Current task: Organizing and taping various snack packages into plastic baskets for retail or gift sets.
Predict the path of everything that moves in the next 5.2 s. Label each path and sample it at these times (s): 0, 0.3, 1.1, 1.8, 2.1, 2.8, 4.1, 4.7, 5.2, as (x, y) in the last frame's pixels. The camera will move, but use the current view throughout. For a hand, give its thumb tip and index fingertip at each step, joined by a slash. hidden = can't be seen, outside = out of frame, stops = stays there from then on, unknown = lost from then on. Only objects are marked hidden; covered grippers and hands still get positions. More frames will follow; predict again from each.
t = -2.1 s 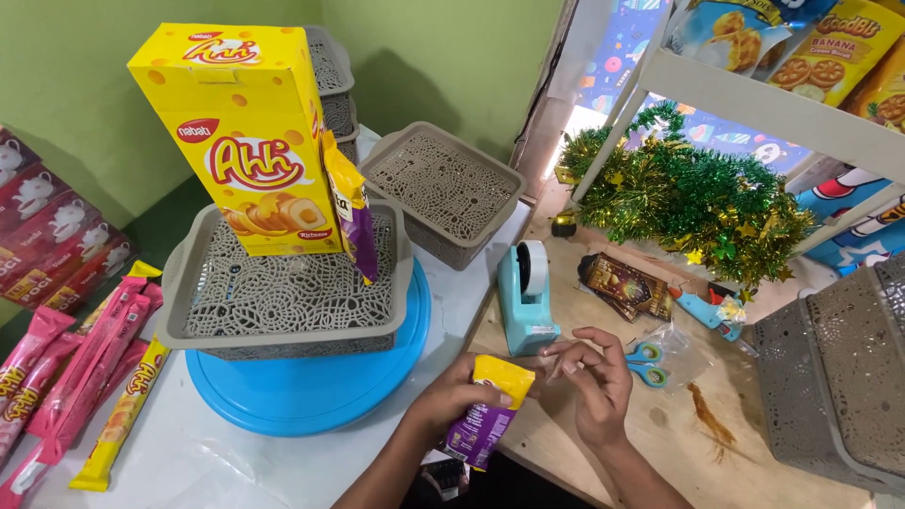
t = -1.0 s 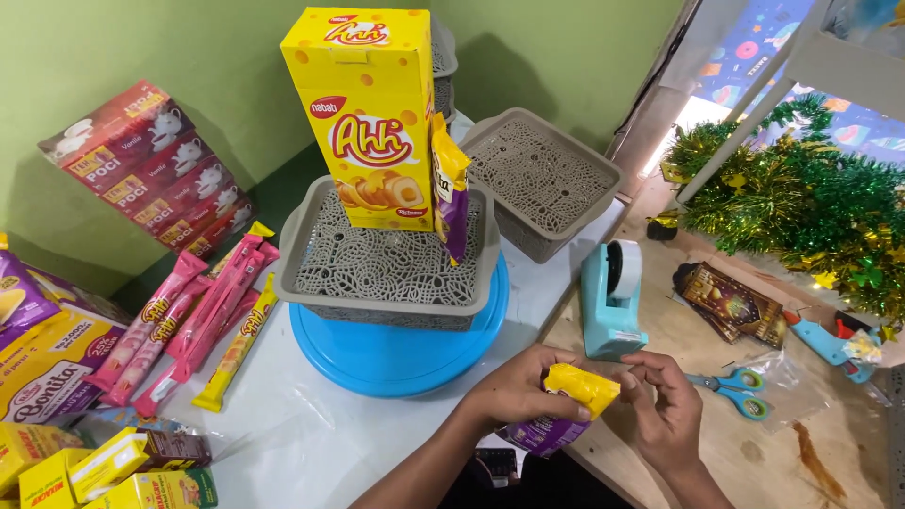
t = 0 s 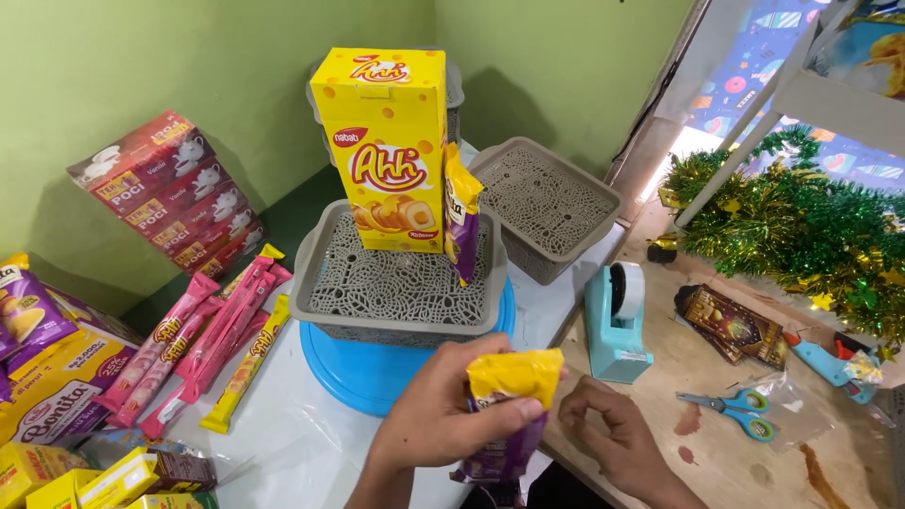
purple and yellow Bonita snack packet: (506, 414) (416, 337) (392, 312) (359, 313) (357, 292) (373, 286) (448, 271) (436, 267) (432, 267)
left hand: (538, 404)/(514, 395) (439, 330)/(427, 327) (412, 313)/(391, 293) (374, 302)/(363, 279) (377, 289)/(351, 263) (397, 291)/(373, 262) (451, 318)/(429, 254) (469, 303)/(420, 228) (423, 286)/(426, 240)
right hand: (571, 413)/(561, 421) (510, 406)/(507, 413) (424, 473)/(436, 474) (409, 490)/(417, 487) (409, 490)/(416, 484) (416, 479)/(417, 478) (499, 315)/(494, 318) (480, 316)/(477, 320) (499, 294)/(495, 308)

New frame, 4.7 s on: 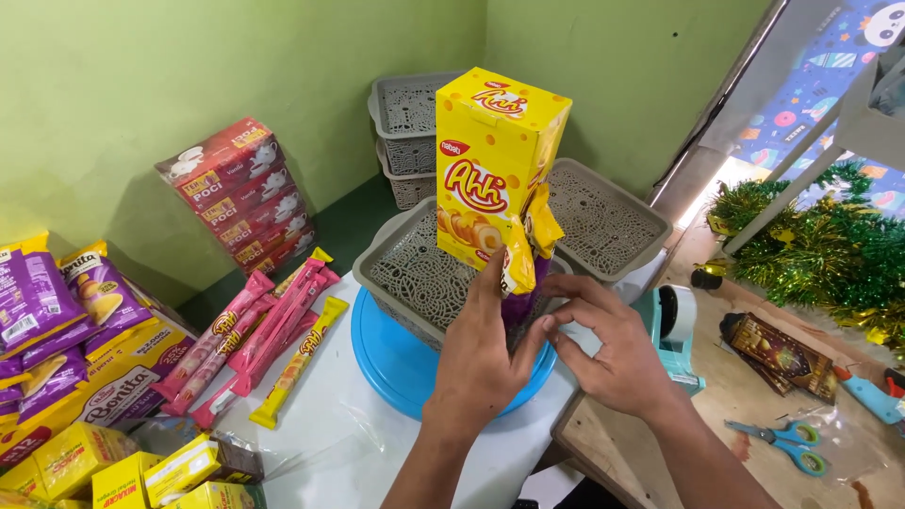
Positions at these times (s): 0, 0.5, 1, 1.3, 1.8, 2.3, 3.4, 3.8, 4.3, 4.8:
purple and yellow Bonita snack packet: (518, 276) (512, 275) (498, 287) (496, 286) (494, 289) (494, 284) (500, 288) (499, 289) (498, 293) (484, 298)
left hand: (549, 312)/(504, 237) (508, 293)/(504, 249) (528, 304)/(490, 256) (526, 300)/(496, 256) (514, 304)/(496, 261) (528, 294)/(492, 260) (532, 291)/(503, 263) (531, 292)/(502, 268) (518, 336)/(488, 281) (526, 337)/(488, 297)
right hand: (553, 327)/(549, 330) (579, 305)/(572, 319) (550, 286)/(546, 279) (552, 279)/(536, 274) (551, 277)/(532, 278) (534, 283)/(517, 287) (518, 265)/(554, 248) (518, 267)/(542, 249) (539, 309)/(541, 288) (529, 317)/(530, 309)

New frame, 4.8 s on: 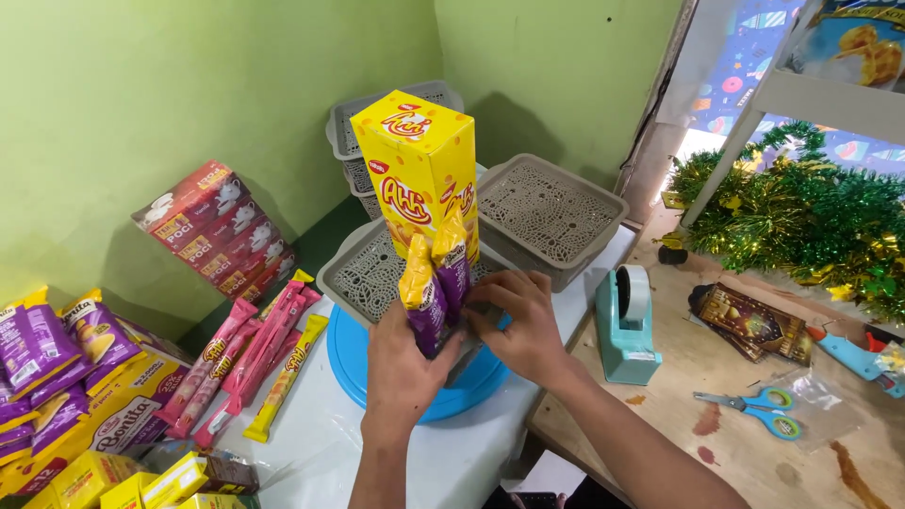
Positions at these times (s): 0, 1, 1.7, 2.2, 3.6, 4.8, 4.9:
left hand: (464, 332)/(428, 298) (455, 322)/(423, 303) (455, 323)/(420, 295) (452, 324)/(419, 307) (459, 319)/(430, 306) (444, 321)/(431, 326) (445, 322)/(430, 327)
right hand: (468, 313)/(468, 305) (651, 353)/(656, 354) (654, 356)/(649, 362) (638, 372)/(637, 386) (468, 319)/(447, 305) (454, 295)/(489, 289) (454, 291)/(488, 283)

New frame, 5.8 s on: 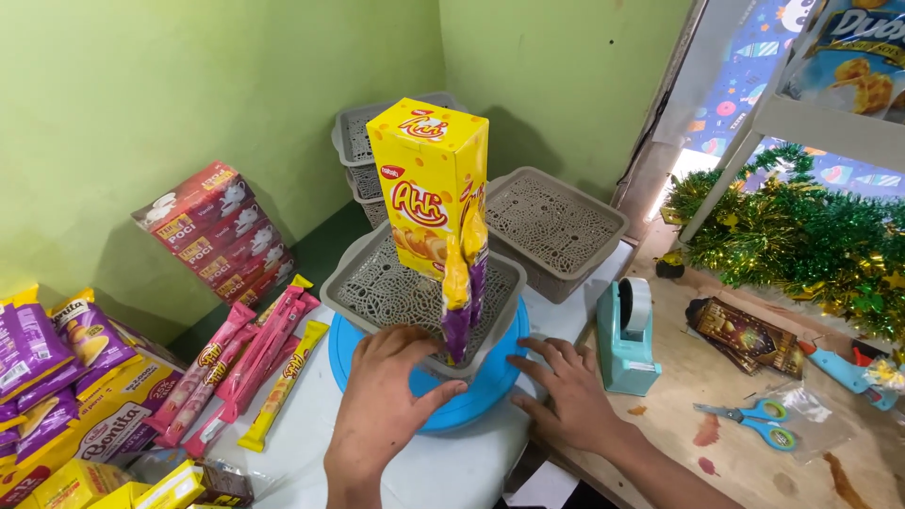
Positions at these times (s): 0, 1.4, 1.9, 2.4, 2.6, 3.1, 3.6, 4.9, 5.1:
purple and yellow Bonita snack packet: (455, 304) (486, 226) (488, 227) (488, 227) (488, 227) (488, 227) (482, 247) (455, 295) (455, 295)
left hand: (463, 385)/(444, 348) (515, 383)/(491, 327) (480, 361)/(462, 320) (606, 444)/(581, 450) (564, 437)/(552, 437) (393, 356)/(380, 350) (347, 345)/(355, 333) (472, 341)/(443, 319) (469, 341)/(443, 320)
right hand: (513, 397)/(508, 360) (490, 267)/(507, 247) (517, 408)/(518, 387) (576, 450)/(582, 448) (585, 456)/(584, 444) (563, 222)/(554, 178) (501, 201)/(477, 191) (466, 215)/(475, 203) (463, 210)/(465, 175)

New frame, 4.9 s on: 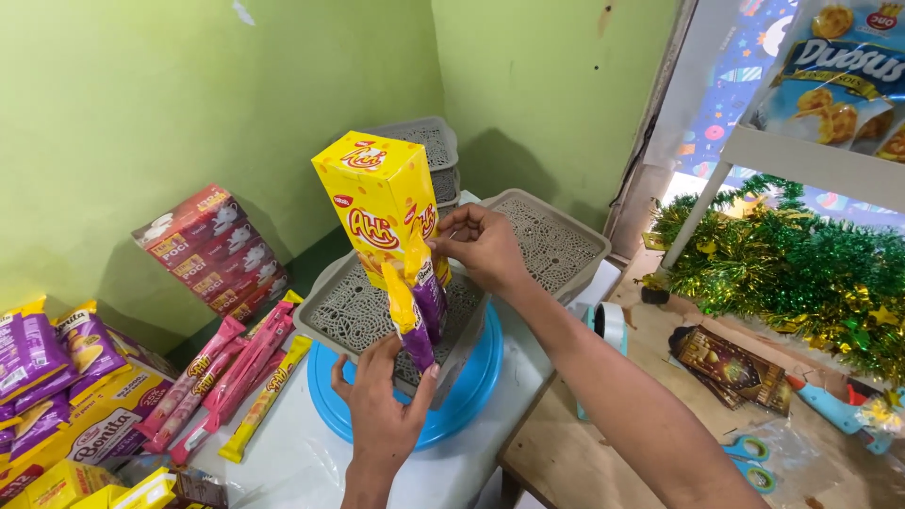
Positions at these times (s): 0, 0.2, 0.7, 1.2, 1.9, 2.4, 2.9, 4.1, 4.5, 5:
purple and yellow Bonita snack packet: (410, 322) (410, 322) (410, 322) (410, 322) (346, 342) (305, 338) (306, 347) (315, 347) stops
yellow Ahh snack box: (382, 209) (382, 209) (382, 209) (382, 209) (382, 209) (382, 209) (398, 245) (411, 242) stops
purple and yellow Bonita snack packet: (424, 283) (424, 283) (424, 283) (424, 283) (424, 283) (355, 345) (357, 337) (381, 223) stops
left hand: (432, 367)/(407, 344) (429, 367)/(408, 344) (425, 368)/(409, 342) (435, 368)/(400, 336) (393, 390)/(339, 339) (363, 350)/(330, 333) (365, 354)/(339, 344) (341, 386)/(303, 354) (333, 413)/(315, 384) (357, 440)/(352, 427)
right hand: (428, 243)/(440, 231) (425, 239)/(432, 204) (428, 241)/(423, 221) (430, 245)/(431, 219) (462, 365)/(467, 329) (420, 344)/(455, 288) (401, 314)/(440, 261) (449, 455)/(440, 408) (462, 455)/(460, 417) (481, 421)/(480, 377)

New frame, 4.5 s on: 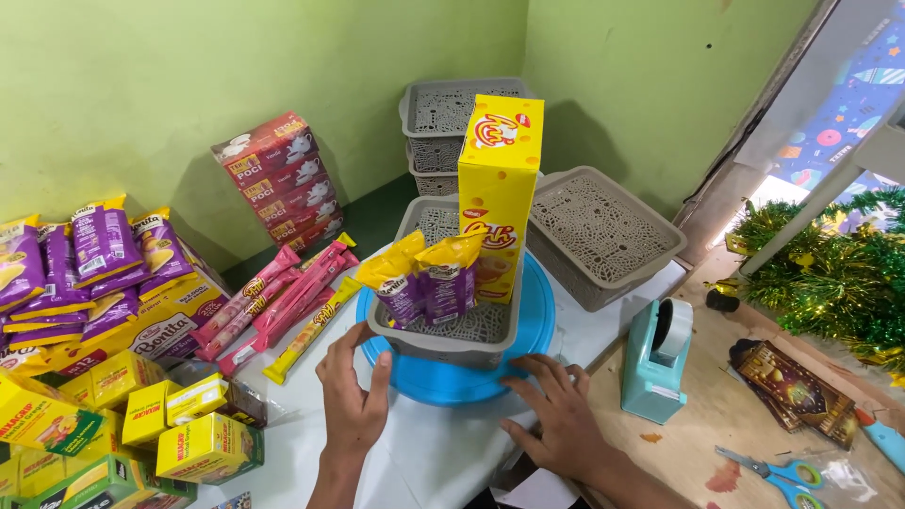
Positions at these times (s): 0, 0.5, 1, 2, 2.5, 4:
purple and yellow Bonita snack packet: (396, 283) (396, 283) (396, 283) (396, 283) (396, 283) (455, 181)
left hand: (386, 353)/(370, 323) (401, 384)/(396, 371) (411, 391)/(405, 382) (420, 398)/(421, 400) (418, 394)/(419, 403) (417, 397)/(416, 406)
right hand: (502, 421)/(503, 384) (527, 391)/(528, 350) (536, 375)/(542, 337) (533, 374)/(545, 331) (532, 377)/(550, 326) (474, 175)/(481, 159)

